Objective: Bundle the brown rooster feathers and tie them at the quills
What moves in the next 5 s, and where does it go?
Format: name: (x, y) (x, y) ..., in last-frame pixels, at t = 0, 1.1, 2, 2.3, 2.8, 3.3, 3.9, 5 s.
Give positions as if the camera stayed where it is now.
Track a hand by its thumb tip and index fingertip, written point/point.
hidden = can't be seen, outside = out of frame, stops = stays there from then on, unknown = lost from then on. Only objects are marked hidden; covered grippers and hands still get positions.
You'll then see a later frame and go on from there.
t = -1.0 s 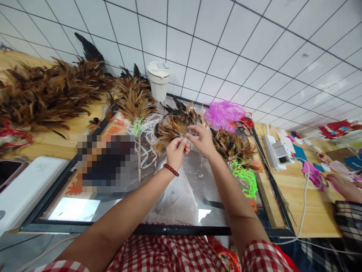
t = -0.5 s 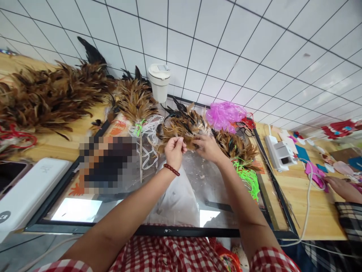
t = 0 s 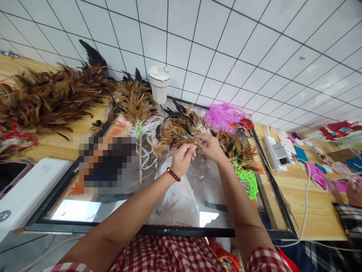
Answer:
small bunch of brown rooster feathers: (180, 138) (171, 130) (168, 128) (170, 131) (171, 135) (175, 136) (176, 140) (178, 140)
left hand: (193, 147)/(194, 148) (180, 135)/(181, 139) (173, 136)/(172, 135) (177, 141)/(175, 138) (179, 142)/(176, 144) (187, 149)/(187, 150) (186, 152)/(187, 156) (190, 153)/(190, 155)
right hand: (197, 142)/(194, 139) (199, 142)/(189, 135) (199, 157)/(189, 156) (208, 146)/(204, 138) (195, 128)/(193, 129) (198, 152)/(195, 151) (199, 151)/(195, 146) (194, 153)/(196, 153)

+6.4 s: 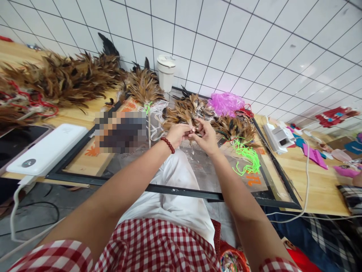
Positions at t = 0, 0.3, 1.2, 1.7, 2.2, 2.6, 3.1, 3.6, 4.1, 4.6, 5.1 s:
small bunch of brown rooster feathers: (183, 115) (181, 114) (182, 115) (176, 112) (183, 116) (180, 114) (179, 112) (182, 115) (183, 116) (181, 113) (178, 113)
left hand: (194, 127)/(194, 129) (194, 125)/(192, 127) (196, 127)/(193, 129) (185, 119)/(186, 122) (197, 128)/(195, 130) (192, 123)/(191, 126) (189, 120)/(190, 122) (196, 126)/(194, 130) (196, 127)/(194, 129) (193, 123)/(193, 126) (188, 121)/(189, 124)
right hand: (191, 133)/(196, 119) (193, 131)/(195, 126) (191, 134)/(194, 132) (195, 150)/(197, 152) (196, 127)/(197, 130) (197, 130)/(197, 129) (202, 123)/(203, 127) (200, 123)/(201, 126) (198, 126)/(199, 128) (200, 128)/(200, 127) (198, 128)/(199, 132)

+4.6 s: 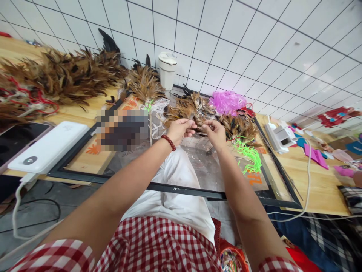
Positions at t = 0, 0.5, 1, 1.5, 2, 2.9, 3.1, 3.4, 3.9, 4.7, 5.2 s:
right hand: (202, 127)/(202, 126) (200, 127)/(201, 131) (199, 125)/(201, 129) (191, 132)/(198, 120) (197, 133)/(194, 133) (196, 136)/(192, 134) (199, 130)/(197, 132) (208, 119)/(209, 123) (205, 121)/(207, 123) (197, 127)/(200, 131) (200, 125)/(202, 127)

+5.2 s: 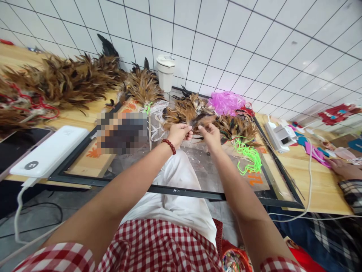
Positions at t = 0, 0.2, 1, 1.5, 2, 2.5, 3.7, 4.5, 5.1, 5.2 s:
small bunch of brown rooster feathers: (183, 116) (184, 116) (182, 114) (183, 115) (185, 117) (185, 117) (176, 112) (181, 119) (178, 114) (178, 114)
left hand: (193, 127)/(192, 130) (195, 129)/(194, 132) (193, 126)/(193, 127) (195, 126)/(192, 131) (200, 132)/(196, 136) (198, 131)/(196, 135) (187, 121)/(189, 124) (193, 133)/(191, 138) (185, 123)/(186, 127) (186, 123)/(187, 127)
right hand: (199, 126)/(201, 128) (197, 126)/(201, 131) (203, 122)/(205, 126) (196, 126)/(199, 129) (198, 128)/(199, 129) (198, 126)/(197, 132) (193, 133)/(196, 135) (198, 131)/(197, 131) (192, 132)/(191, 131) (194, 131)/(192, 132)

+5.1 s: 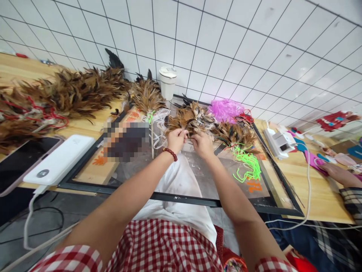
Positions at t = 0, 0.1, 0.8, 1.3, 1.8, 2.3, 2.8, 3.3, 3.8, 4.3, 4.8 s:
small bunch of brown rooster feathers: (179, 122) (179, 122) (177, 121) (182, 124) (175, 120) (178, 122) (182, 126) (186, 130) (179, 125) (185, 128) (187, 128)
left hand: (186, 131)/(187, 135) (186, 131)/(187, 135) (187, 129)/(187, 133) (196, 134)/(194, 140) (182, 126)/(182, 131) (187, 131)/(188, 136) (194, 136)/(193, 143) (199, 143)/(195, 149) (185, 132)/(186, 134) (198, 139)/(196, 145) (200, 142)/(201, 147)
right hand: (192, 140)/(191, 138) (194, 139)/(192, 139) (210, 130)/(210, 129) (197, 138)/(193, 137) (194, 141)/(192, 140) (203, 135)/(202, 135) (203, 133)/(202, 138) (208, 132)/(208, 136) (208, 131)/(209, 136) (197, 136)/(198, 139) (196, 137)/(196, 144)

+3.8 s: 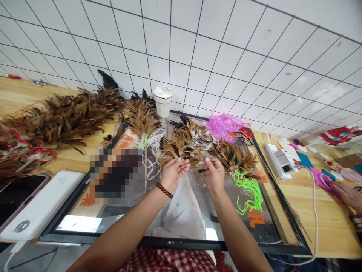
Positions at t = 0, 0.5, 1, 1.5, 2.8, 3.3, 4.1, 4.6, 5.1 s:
small bunch of brown rooster feathers: (175, 150) (182, 155) (184, 156) (179, 152) (197, 160) (196, 160) (194, 161) (193, 157) (177, 141)
left hand: (182, 158)/(183, 161) (196, 168)/(194, 174) (198, 174)/(198, 178) (192, 164)/(191, 166) unknown
right hand: (206, 159)/(207, 163) (194, 164)/(196, 167) (193, 168)/(194, 173) (189, 175)/(193, 156) (193, 171)/(189, 175) (192, 171)/(188, 175) (194, 170)/(190, 172) (195, 167)/(189, 167) (198, 153)/(197, 146)

